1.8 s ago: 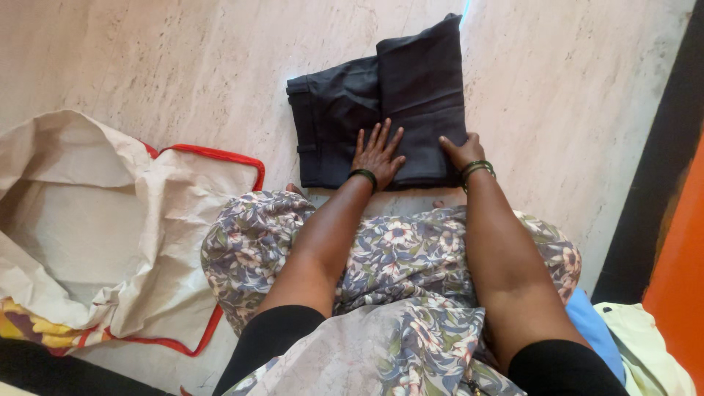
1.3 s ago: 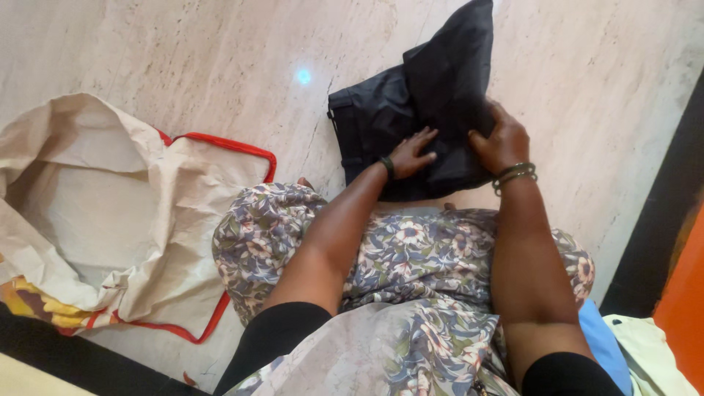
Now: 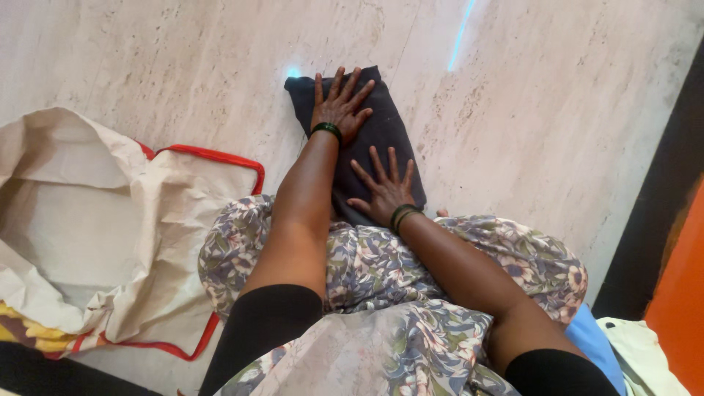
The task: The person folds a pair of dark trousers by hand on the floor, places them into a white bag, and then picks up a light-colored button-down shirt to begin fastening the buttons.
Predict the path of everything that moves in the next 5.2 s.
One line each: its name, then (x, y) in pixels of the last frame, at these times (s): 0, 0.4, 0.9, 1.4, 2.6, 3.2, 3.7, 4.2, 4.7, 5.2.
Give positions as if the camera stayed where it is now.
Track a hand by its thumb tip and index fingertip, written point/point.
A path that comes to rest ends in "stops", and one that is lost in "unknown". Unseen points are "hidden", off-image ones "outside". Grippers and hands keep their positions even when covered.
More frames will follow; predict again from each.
dark trousers: (361, 143) (362, 146) (366, 149) (373, 144) (397, 148) (397, 145) (399, 147) (397, 156) (397, 159) (363, 145)
left hand: (371, 111)/(373, 82) (365, 111)/(360, 80) (358, 158)/(321, 161) (376, 158)/(370, 151) (372, 171)/(371, 142) (363, 156)/(359, 141) (360, 156)/(321, 136) (360, 163)/(331, 149) (364, 167)/(340, 147) (324, 158)/(296, 134)
right hand: (348, 203)/(354, 162) (348, 204)/(354, 163) (387, 183)/(398, 159) (388, 183)/(400, 158) (408, 180)/(413, 151) (429, 163)/(442, 157) (431, 166)/(472, 157) (427, 171)/(437, 172) (420, 180)/(436, 159) (398, 163)/(401, 153)

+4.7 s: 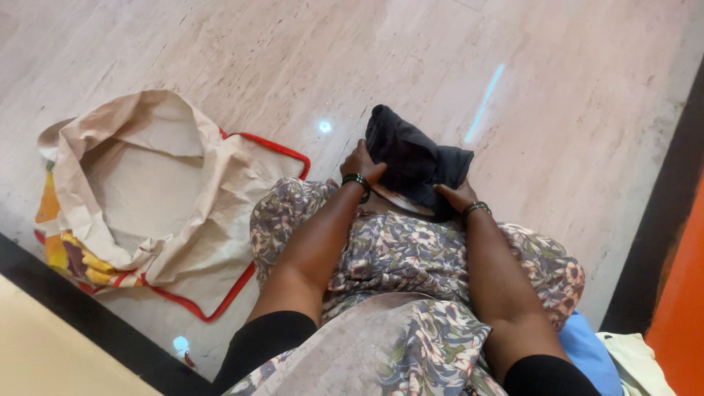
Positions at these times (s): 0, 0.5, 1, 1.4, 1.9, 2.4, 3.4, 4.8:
dark trousers: (416, 163) (382, 144) (159, 160) (115, 172) (186, 202) (117, 169) (157, 187) (146, 180)
white bag with red trim: (156, 200) (156, 200) (156, 200) (156, 200) (156, 200) (156, 200) (146, 214) (134, 201)
left hand: (383, 165)/(363, 142) (346, 148)/(323, 122) (102, 186)/(45, 169) (87, 208)/(57, 204) (177, 233)/(166, 214) (82, 198)/(62, 187) (185, 194)/(166, 170) outside
right hand: (435, 186)/(455, 168) (416, 165)/(421, 157) (246, 154)/(253, 118) (174, 164)/(178, 139) (207, 184)/(225, 155) (171, 174)/(189, 140) (236, 171)/(250, 141) (256, 153)/(258, 129)

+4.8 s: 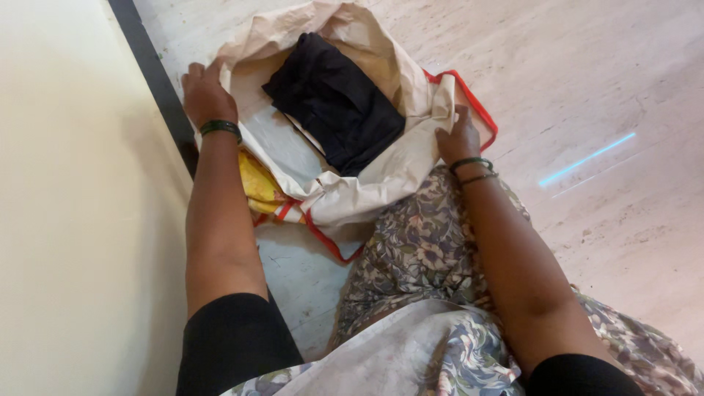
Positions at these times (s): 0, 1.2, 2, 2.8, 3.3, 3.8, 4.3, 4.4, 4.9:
dark trousers: (333, 105) (332, 107) (336, 140) (347, 142) (321, 150) (339, 142) (319, 178) stops
white bag with red trim: (330, 121) (328, 122) (331, 135) (330, 130) (320, 133) (327, 136) (306, 144) (306, 139) (311, 146)
left hand: (212, 81)/(220, 62) (336, 128)/(302, 124) (322, 146)/(315, 108) (386, 138)/(392, 100) (396, 143)/(400, 135) (351, 181)/(346, 127) (261, 135)/(234, 102) (273, 122)/(251, 99) (497, 135)/(493, 113)
right hand: (438, 129)/(455, 107) (428, 151)/(445, 116) (424, 155)/(438, 121) (408, 149)/(403, 144) (412, 129)/(407, 127) (422, 153)/(394, 132) (473, 192)/(463, 167) (505, 209)/(499, 185) (670, 358)/(679, 350)

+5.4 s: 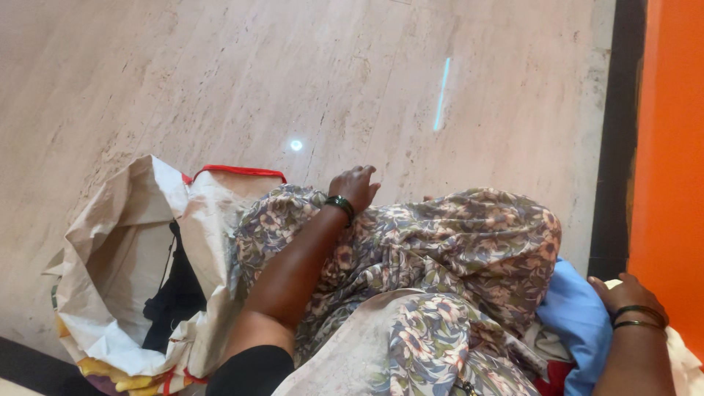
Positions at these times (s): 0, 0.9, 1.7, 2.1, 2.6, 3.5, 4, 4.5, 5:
pale yellow button-down shirt: (673, 352) (619, 185) (442, 184) (415, 186) (441, 195) (428, 203) (432, 218) (430, 217) (421, 216)
left hand: (377, 186)/(371, 171) (369, 207)/(363, 195) (342, 168)/(342, 158) (315, 158)/(311, 149) (305, 153)/(301, 149) (288, 139)/(290, 143) (401, 194)/(404, 187) (383, 192)/(394, 181) (347, 173)/(326, 123)
right hand: (586, 277)/(622, 275) (677, 50)/(676, 49) (458, 191)/(464, 168) (466, 207)/(439, 185) (417, 267)/(397, 227) (364, 264)/(347, 252) (402, 185)/(395, 147) (396, 195)/(385, 168) (418, 141)/(412, 130)

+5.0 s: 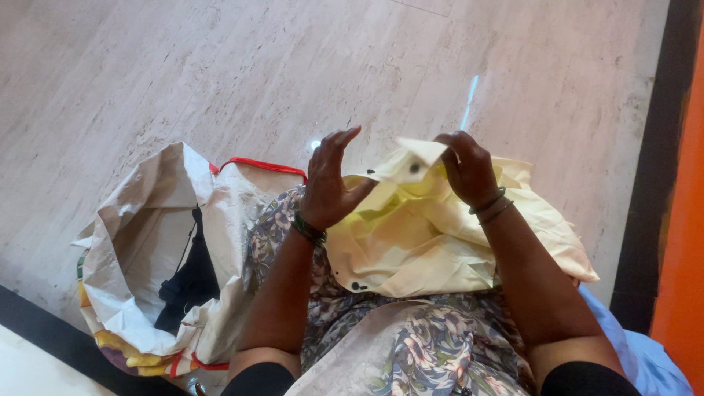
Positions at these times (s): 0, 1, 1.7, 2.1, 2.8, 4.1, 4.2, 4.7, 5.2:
pale yellow button-down shirt: (445, 225) (411, 176) (414, 207) (411, 188) (427, 140) (427, 151) (418, 149) (403, 144) (407, 142)
left hand: (372, 178)/(357, 129) (298, 101)/(297, 84) (321, 148)/(337, 131) (283, 134)/(289, 115) (315, 46)/(296, 19) (351, 145)/(362, 144) (328, 155)/(335, 157) (353, 184)/(340, 177) (342, 187)/(341, 187)
right hand: (442, 152)/(438, 141) (498, 81)/(495, 72) (492, 138)/(496, 141) (536, 119)/(534, 128) (558, 23)/(552, 34) (449, 191)/(452, 185) (408, 224)/(405, 218) (451, 168)/(459, 158) (450, 196)/(471, 194)

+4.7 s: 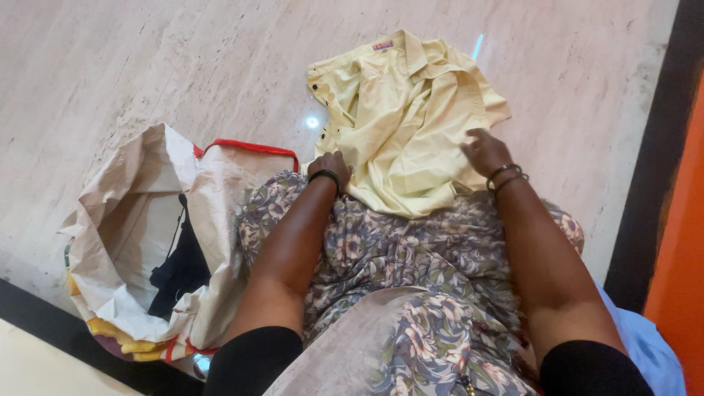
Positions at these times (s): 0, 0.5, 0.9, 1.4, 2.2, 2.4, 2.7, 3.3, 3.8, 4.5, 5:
pale yellow button-down shirt: (407, 121) (411, 118) (409, 114) (424, 114) (417, 138) (413, 140) (421, 142) (406, 159) (392, 159) (410, 128) (409, 116)
left hand: (353, 166)/(339, 158) (341, 168)/(341, 168) (342, 165)/(342, 168) (336, 169)/(331, 160) (326, 117)/(331, 114) (393, 209)/(403, 204) (400, 199)/(394, 193) (397, 228)/(386, 223) (384, 200)/(381, 194) (403, 167)/(402, 161) (403, 162)/(400, 158)
right hand: (459, 147)/(467, 136) (456, 175)/(479, 172) (459, 160)/(477, 164) (582, 90)/(573, 84) (517, 144)/(509, 130) (443, 187)/(458, 174) (436, 206)/(442, 201) (420, 215)/(416, 199) (414, 193)/(410, 177) (408, 163)/(408, 160) (407, 154)/(412, 151)

